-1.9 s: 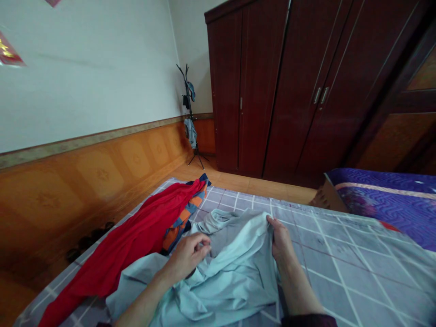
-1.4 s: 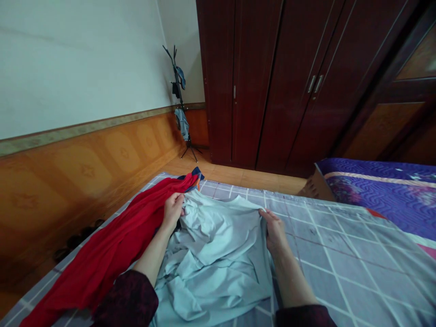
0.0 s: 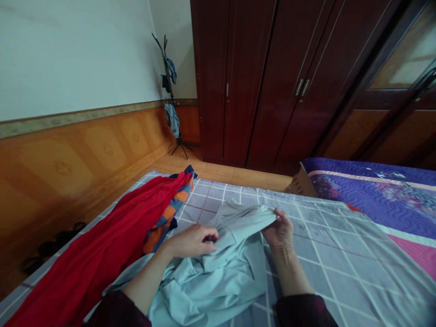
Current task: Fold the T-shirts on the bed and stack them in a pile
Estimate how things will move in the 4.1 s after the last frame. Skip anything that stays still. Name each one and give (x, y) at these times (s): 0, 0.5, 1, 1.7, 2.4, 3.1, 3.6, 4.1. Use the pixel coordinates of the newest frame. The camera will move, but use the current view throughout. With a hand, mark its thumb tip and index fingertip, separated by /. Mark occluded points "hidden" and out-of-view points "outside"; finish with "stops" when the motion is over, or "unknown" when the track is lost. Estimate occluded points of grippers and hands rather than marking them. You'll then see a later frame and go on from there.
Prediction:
light grey T-shirt: (215, 268) (218, 274) (222, 284) outside (259, 292) (257, 286) (262, 292) (269, 307)
left hand: (215, 248)/(221, 245) (231, 249)/(236, 249) (220, 241)/(226, 226) (240, 167)/(244, 173) outside (218, 261)/(219, 253) (232, 279)/(229, 286) (203, 253)/(199, 254)

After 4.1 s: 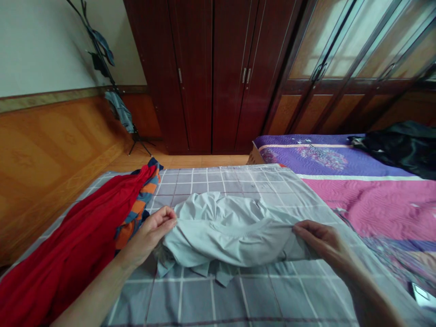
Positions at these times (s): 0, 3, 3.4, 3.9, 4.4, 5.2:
light grey T-shirt: (230, 236) (216, 175) (186, 1) (198, 165) (203, 244) (205, 221)
left hand: (177, 220)/(174, 223) (50, 13)/(48, 20) unknown

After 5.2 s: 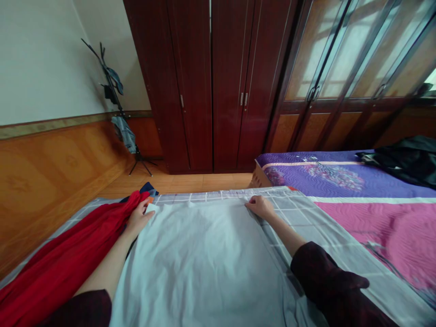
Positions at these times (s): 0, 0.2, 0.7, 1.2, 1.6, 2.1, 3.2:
light grey T-shirt: (203, 265) (207, 264) (213, 260) (212, 263) (212, 255) (215, 252) (214, 278)
left hand: (153, 211)/(150, 200) (153, 208)/(150, 201) (153, 203)/(153, 203) (156, 203)/(154, 202) (159, 191)/(156, 190) (161, 194)/(159, 194) (122, 296)/(127, 281)
right hand: (246, 203)/(251, 206) (251, 200)/(253, 205) (254, 199)/(255, 202) (254, 201)/(255, 202) (256, 196)/(256, 198) (255, 196)/(255, 198) (253, 199)/(254, 201)

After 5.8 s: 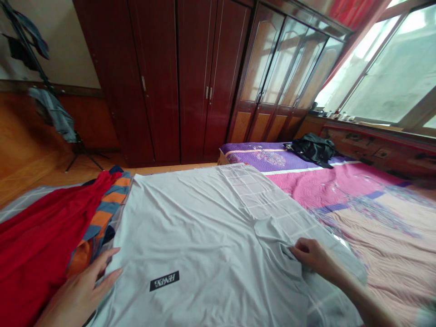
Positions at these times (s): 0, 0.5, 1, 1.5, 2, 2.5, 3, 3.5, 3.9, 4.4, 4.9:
light grey T-shirt: (201, 250) (198, 241) (195, 233) (183, 225) stops
left hand: (115, 263)/(117, 251) (119, 263)/(123, 254) (118, 264)/(123, 256) (118, 268)/(125, 258) (119, 265)/(128, 253) (119, 265)/(123, 248) (119, 265)/(123, 248) (118, 264)/(122, 249) (118, 264)/(122, 249) (118, 266)/(121, 248) (110, 276)/(112, 253)

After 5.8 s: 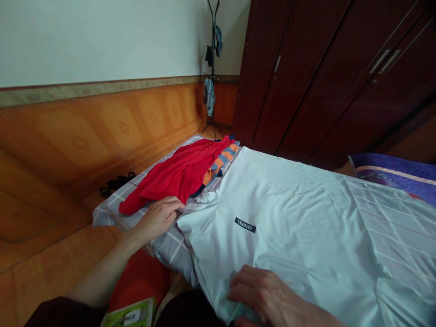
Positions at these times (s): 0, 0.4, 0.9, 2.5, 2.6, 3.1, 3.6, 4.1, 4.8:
light grey T-shirt: (283, 227) (282, 224) (286, 223) hidden (294, 226) (292, 226) (289, 225) (286, 224) (280, 220)
left hand: (173, 211)/(187, 212) (186, 193)/(187, 196) (183, 197)/(180, 200) unknown
right hand: (241, 319)/(231, 310) (207, 227)/(210, 214) (198, 237)/(198, 209) (200, 225)/(208, 199) (197, 232)/(205, 203) (235, 183)/(234, 194) (242, 196)/(236, 195) (244, 199)/(243, 199) (240, 193)/(238, 196)

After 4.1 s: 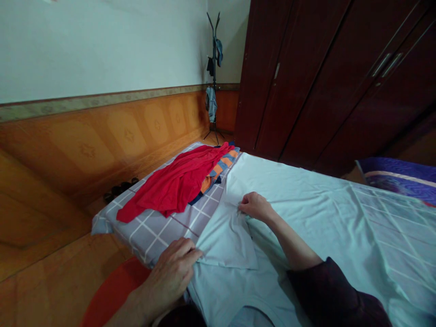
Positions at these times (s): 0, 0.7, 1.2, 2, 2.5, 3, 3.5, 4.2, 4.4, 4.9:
light grey T-shirt: (286, 234) (279, 229) (274, 216) (281, 223) (282, 224) (280, 225) (289, 231) (290, 235) (291, 234) (286, 232)
left hand: (188, 263)/(201, 263) (227, 202)/(231, 197) (222, 202)/(225, 197) (222, 198)/(221, 198) (223, 197)/(225, 196) (222, 232)/(217, 224) (197, 272)/(196, 273) (206, 272)/(210, 267) (203, 265)/(206, 267) (205, 253)/(214, 224)
right hand: (242, 207)/(241, 207) (237, 201)/(236, 204) (236, 197)/(236, 201) (235, 199)/(234, 201) (236, 199)/(235, 201) (234, 200)/(235, 200) (236, 198)/(236, 200) (237, 199)/(236, 200) (237, 201)/(236, 201) (221, 215)/(217, 203)

